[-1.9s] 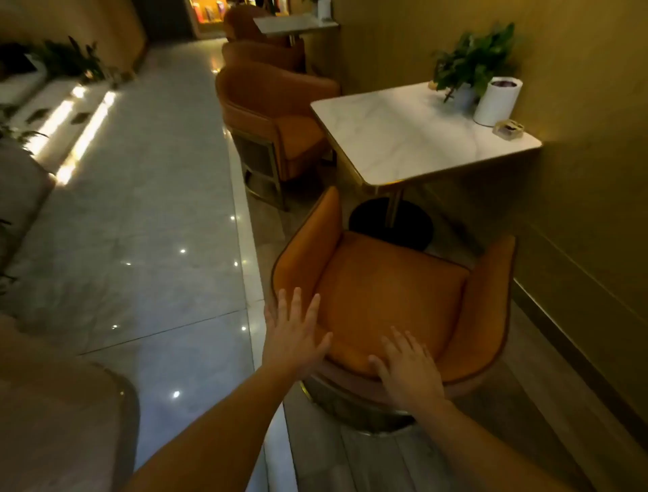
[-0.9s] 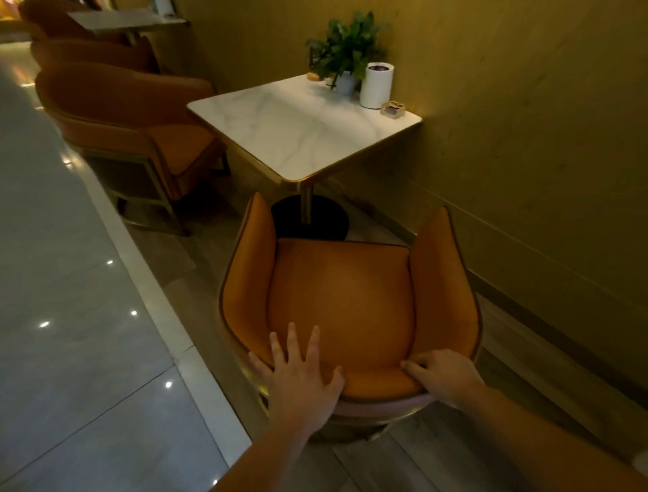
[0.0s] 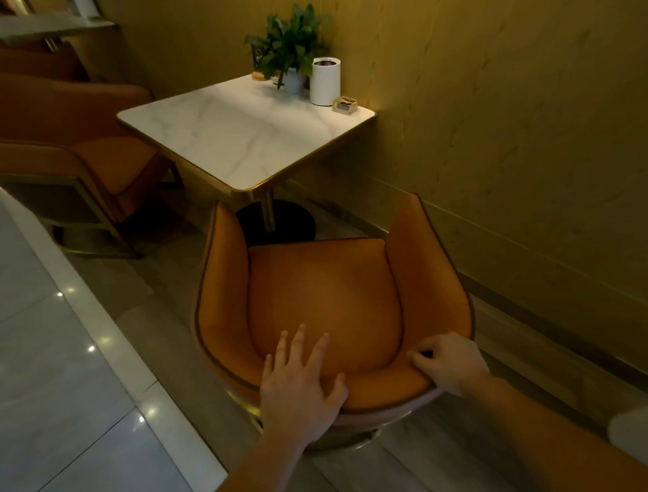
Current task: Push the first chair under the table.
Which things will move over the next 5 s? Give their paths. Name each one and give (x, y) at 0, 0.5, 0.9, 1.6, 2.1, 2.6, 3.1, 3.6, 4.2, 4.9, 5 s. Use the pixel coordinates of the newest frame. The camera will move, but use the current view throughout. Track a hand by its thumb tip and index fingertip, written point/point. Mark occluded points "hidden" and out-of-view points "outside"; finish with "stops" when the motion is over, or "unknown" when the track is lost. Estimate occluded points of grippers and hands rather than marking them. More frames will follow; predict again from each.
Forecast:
orange leather armchair: (328, 317) (340, 300) (337, 298) (343, 267) (356, 250) (371, 234) stops
left hand: (346, 371)/(328, 334) (370, 350)/(351, 317) (343, 339)/(328, 305) (395, 298)/(375, 268) (399, 263)/(381, 242) (419, 241)/(399, 228) (419, 236)/(400, 225) (419, 237)/(397, 234) (347, 210)/(332, 184) (121, 187)/(111, 156) (103, 178)/(92, 150)
right hand: (406, 348)/(416, 365) (399, 325)/(411, 343) (393, 323)/(400, 344) (418, 274)/(426, 286) (424, 250)/(432, 263) (442, 227)/(450, 240) (444, 221)/(440, 225) (440, 221)/(437, 209) (395, 197)/(397, 188) (218, 158)/(229, 156) (195, 152)/(207, 151)

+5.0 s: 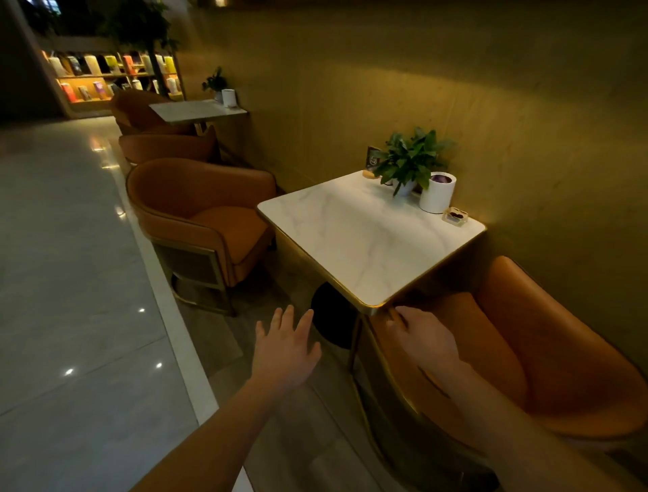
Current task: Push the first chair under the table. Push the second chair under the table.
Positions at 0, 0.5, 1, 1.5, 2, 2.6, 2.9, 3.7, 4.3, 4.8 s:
orange leather armchair: (202, 223) (202, 223) (202, 223) (202, 223) (202, 223) (205, 216) (210, 215) (235, 211) (254, 205) (260, 203)
left hand: (316, 334)/(305, 302) (237, 265)/(226, 244) (160, 226)/(155, 210) (129, 200)/(130, 187) (138, 187)/(144, 180) (140, 196)/(150, 197) (145, 204)/(154, 202) (181, 192)/(188, 191) (208, 182)/(219, 180) (220, 180)/(229, 177)
right hand: (386, 316)/(390, 308) (285, 248)/(292, 243) (207, 220)/(220, 215) (172, 201)/(181, 203) (172, 196)/(185, 198) (167, 206)/(175, 219) (174, 210)/(178, 220) (207, 200)/(210, 209) (235, 195)/(234, 201) (245, 192)/(244, 198)

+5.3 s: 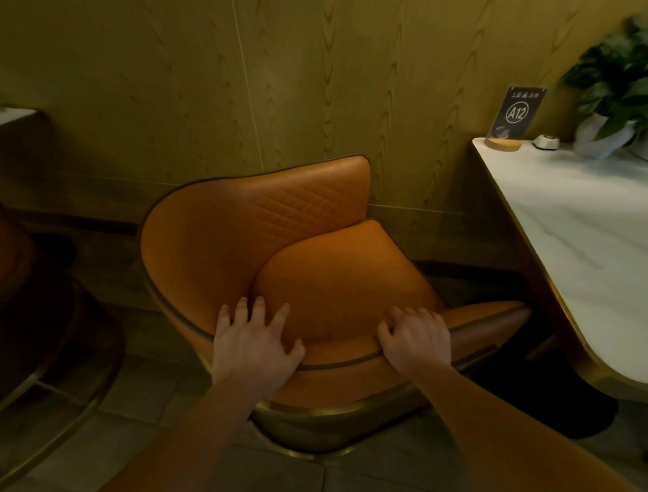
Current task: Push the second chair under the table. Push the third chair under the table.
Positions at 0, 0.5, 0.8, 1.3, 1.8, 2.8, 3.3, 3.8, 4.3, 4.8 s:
orange leather armchair: (309, 294) (314, 294) (318, 278) stops
orange leather armchair: (28, 299) (28, 299) (28, 299) (28, 299) (28, 299) (28, 299) (28, 299) (28, 299) outside outside
left hand: (304, 335)/(285, 298) (291, 352)/(278, 332) (233, 366)/(225, 341) outside unknown
right hand: (382, 316)/(389, 326) (380, 318)/(392, 319) (343, 323)/(357, 296) (68, 365)/(162, 288) unknown

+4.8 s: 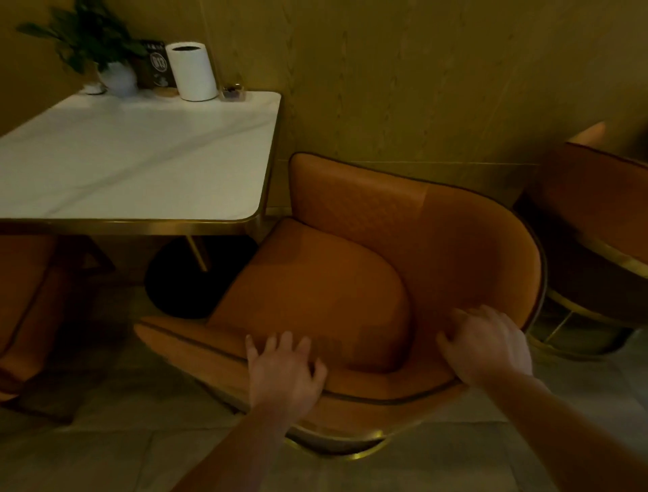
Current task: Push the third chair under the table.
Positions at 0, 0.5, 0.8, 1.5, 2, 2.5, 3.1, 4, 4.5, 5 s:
orange leather armchair: (349, 299) (366, 274) (370, 263) (375, 242) (376, 233) (373, 227) (373, 227) (363, 217) stops
left hand: (317, 360)/(305, 354) (348, 295)/(333, 291) (363, 272)/(347, 274) (377, 241)/(361, 248) (380, 225)/(366, 234) (382, 217)/(367, 228) (381, 219)/(365, 221) (372, 205)/(326, 170) (84, 312)/outside outside
right hand: (440, 327)/(448, 332) (448, 266)/(455, 273) (454, 239)/(461, 248) (456, 210)/(468, 218) (454, 194)/(458, 198) (453, 183)/(453, 177) (453, 183)/(454, 186) (456, 165)/(439, 149) (269, 202)/(260, 181) outside

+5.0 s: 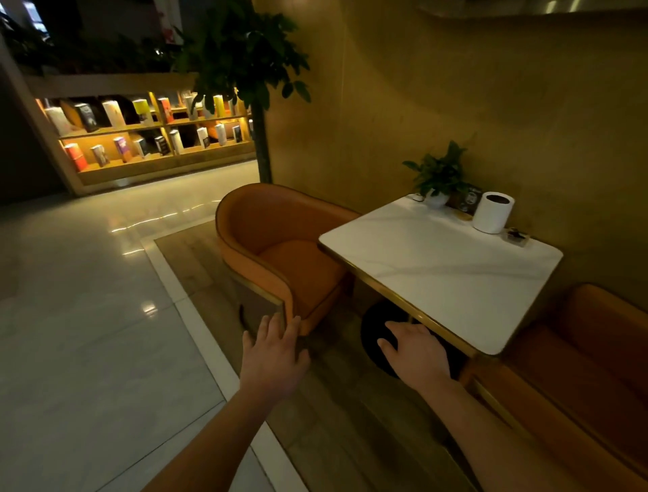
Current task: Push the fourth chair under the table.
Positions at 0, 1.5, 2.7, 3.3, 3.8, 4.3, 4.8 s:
orange leather armchair: (286, 259) (286, 259) (275, 246) (284, 240) (294, 234) (300, 232) (307, 228)
left hand: (308, 346)/(296, 313) (201, 218)/(209, 209) (236, 233)/(242, 231) (251, 226)/(256, 225) (264, 220)/(268, 220) (273, 214)/(277, 215) (283, 210)/(286, 211)
right hand: (381, 335)/(388, 318) (241, 231)/(252, 230) (263, 252)/(269, 260) (280, 245)/(287, 249) (294, 239)/(295, 243) (304, 233)/(303, 238) (313, 228)/(313, 233)

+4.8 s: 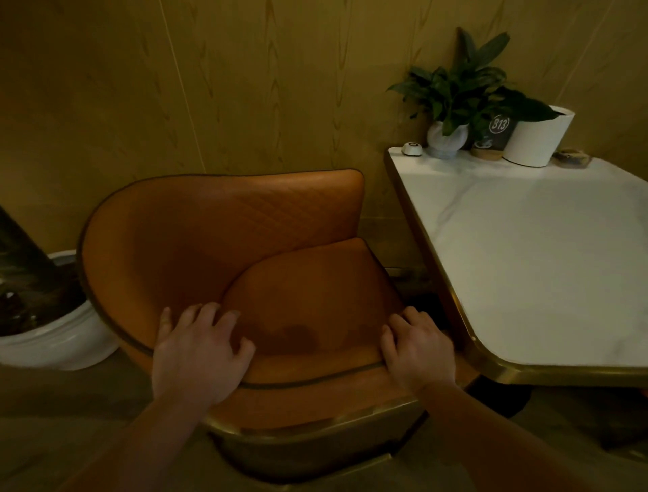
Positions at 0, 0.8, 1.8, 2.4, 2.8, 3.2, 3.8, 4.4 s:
orange leather armchair: (263, 309) (273, 297) (279, 287) (279, 287) (279, 287) (279, 280) (275, 278) (265, 289)
left hand: (247, 333)/(234, 321) (254, 317)/(241, 310) (119, 284)/(140, 247) (133, 216)/(143, 194) (149, 213)/(166, 198) (136, 204)/(168, 213) (135, 218)/(154, 227) (116, 215)/(141, 221)
right hand: (387, 325)/(391, 337) (386, 308)/(389, 316) (251, 256)/(272, 246) (230, 224)/(249, 227) (209, 237)/(224, 239) (147, 238)/(147, 255) (147, 237)/(158, 263) (114, 234)/(118, 256)

